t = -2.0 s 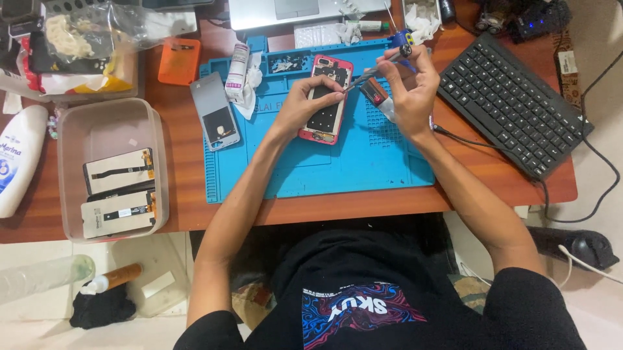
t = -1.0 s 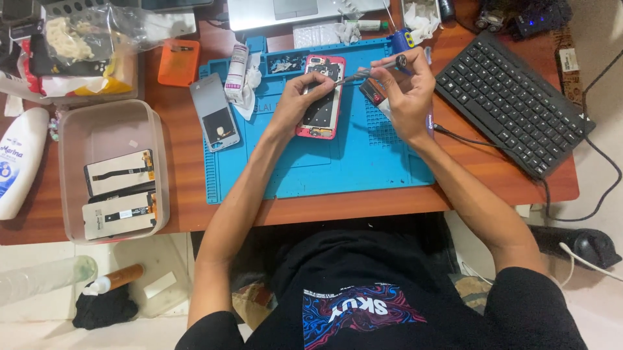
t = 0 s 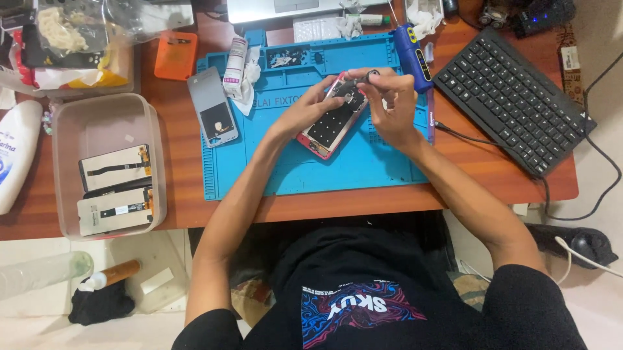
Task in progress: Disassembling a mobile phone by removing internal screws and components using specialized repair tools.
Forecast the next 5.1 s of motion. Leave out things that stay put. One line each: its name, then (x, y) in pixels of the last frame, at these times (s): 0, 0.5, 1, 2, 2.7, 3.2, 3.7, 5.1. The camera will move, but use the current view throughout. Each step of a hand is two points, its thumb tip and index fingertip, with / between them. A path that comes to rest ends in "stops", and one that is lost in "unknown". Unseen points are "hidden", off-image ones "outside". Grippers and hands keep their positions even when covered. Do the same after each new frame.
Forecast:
opened red phone body: (333, 115) (333, 115) (332, 115) (333, 116) (334, 116) (333, 115) (332, 113) (327, 99)
gray precision screwdriver: (362, 82) (362, 80) (354, 77) (359, 86) (351, 82) (351, 82) (355, 82) (379, 61)
left hand: (343, 97)/(347, 77) (343, 97)/(348, 78) (342, 97)/(343, 75) (341, 97)/(338, 74) (343, 98)/(339, 73) (343, 99)/(345, 75) (342, 96)/(336, 72) (341, 84)/(344, 88)
right hand: (365, 86)/(375, 80) (365, 84)/(374, 78) (357, 80)/(361, 73) (346, 90)/(362, 75) (343, 89)/(359, 81) (343, 89)/(356, 80) (345, 87)/(346, 77) (383, 53)/(381, 50)

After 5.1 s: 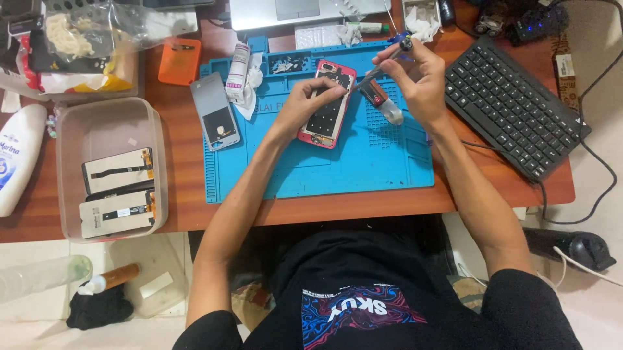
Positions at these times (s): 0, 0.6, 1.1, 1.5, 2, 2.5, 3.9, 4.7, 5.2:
opened red phone body: (327, 104) (329, 106) (329, 107) (330, 108) (329, 108) (330, 110) (334, 115) (337, 117) (334, 111)
gray precision screwdriver: (378, 68) (372, 73) (372, 74) (373, 74) (370, 76) (370, 75) (375, 74) (375, 69) (415, 38)
left hand: (341, 90)/(344, 94) (346, 99)/(345, 94) (348, 102)/(347, 102) (347, 101)/(345, 101) (346, 103)/(343, 102) (348, 107)/(347, 98) (348, 109)/(341, 74) (352, 115)/(353, 79) (346, 103)/(330, 68)
right hand: (382, 60)/(380, 57) (373, 69)/(372, 63) (374, 69)/(373, 63) (375, 68)/(375, 61) (373, 70)/(372, 64) (368, 72)/(380, 46) (364, 85)/(391, 69) (366, 77)/(382, 64) (404, 44)/(399, 37)

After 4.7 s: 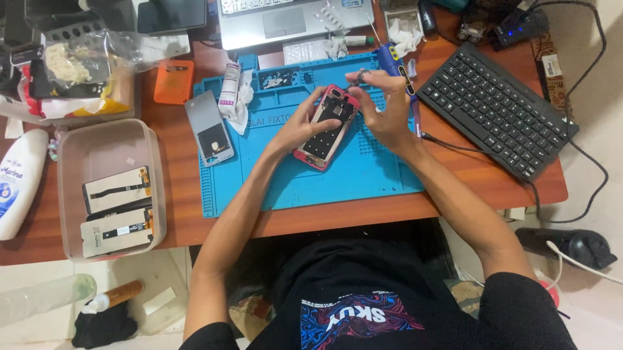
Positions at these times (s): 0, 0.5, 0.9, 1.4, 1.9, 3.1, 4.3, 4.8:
opened red phone body: (326, 127) (324, 121) (316, 112) stops
gray precision screwdriver: (357, 81) (395, 49) (378, 98) (370, 102) (370, 101) (361, 77) stops
left hand: (341, 125)/(340, 89) (334, 114)/(318, 80) (324, 102)/(308, 74) stops
right hand: (350, 88)/(364, 75) (384, 55)/(379, 48) (370, 113)/(379, 106) (370, 114)/(366, 106) (366, 113)/(368, 102) (369, 73)/(361, 72) stops

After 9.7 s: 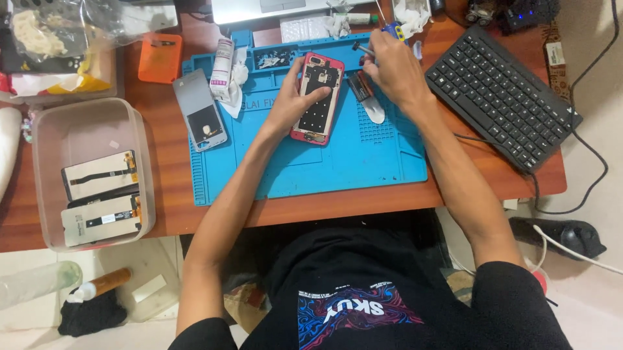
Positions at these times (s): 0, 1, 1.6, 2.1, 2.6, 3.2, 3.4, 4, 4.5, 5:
opened red phone body: (317, 99) (316, 97) (316, 97) (315, 97) (315, 98) (314, 94) (295, 82) (290, 81) (291, 83) (308, 92)
gray precision screwdriver: (366, 51) (378, 86) (391, 54) (371, 55) (366, 52) (359, 68) (354, 86) (361, 83) (355, 70) (367, 58)
left hand: (330, 89)/(318, 64) (328, 87)/(315, 61) (328, 87)/(314, 59) (328, 86)/(313, 58) (329, 87)/(316, 62) (326, 82)/(310, 59) (301, 67)/(274, 46) (293, 63)/(272, 48) (295, 64)/(275, 49) (314, 70)/(321, 69)
right hand: (365, 61)/(371, 55) (365, 105)/(375, 98) (386, 58)/(379, 56) (369, 60)/(377, 56) (365, 61)/(372, 59) (354, 73)/(358, 70) (344, 93)/(345, 91) (349, 89)/(350, 90) (354, 68)/(366, 58) (367, 49)/(379, 42)

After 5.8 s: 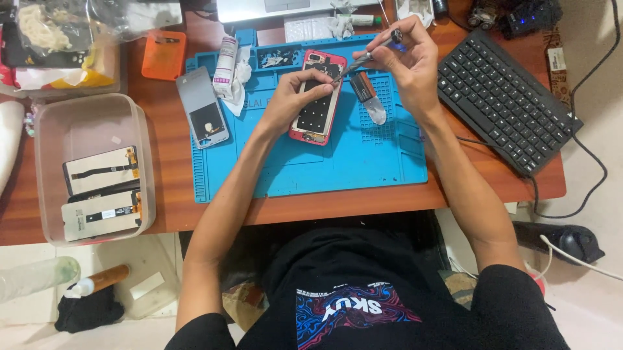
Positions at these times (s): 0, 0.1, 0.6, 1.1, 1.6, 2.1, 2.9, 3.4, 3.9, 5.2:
opened red phone body: (317, 97) (317, 97) (317, 96) (319, 98) (318, 104) (317, 111) (317, 110) (317, 111) (306, 89) (320, 101)
gray precision screwdriver: (369, 56) (370, 56) (368, 58) (364, 60) (370, 55) (352, 61) (345, 53) (337, 50) (379, 52) (370, 59)
left hand: (331, 87)/(330, 85) (329, 86)/(329, 84) (331, 89)/(325, 86) (333, 91)/(331, 72) (329, 91)/(311, 61) (331, 100)/(323, 67) (330, 100)/(318, 65) (330, 100)/(319, 65) (312, 71)/(298, 35) (337, 92)/(332, 92)
right hand: (374, 49)/(385, 41) (375, 48)/(385, 41) (373, 49)/(386, 42) (368, 56)/(378, 44) (381, 57)/(393, 47) (362, 66)/(370, 59) (350, 54)/(355, 41) (335, 61)/(344, 41) (379, 49)/(396, 38) (382, 47)/(401, 38)

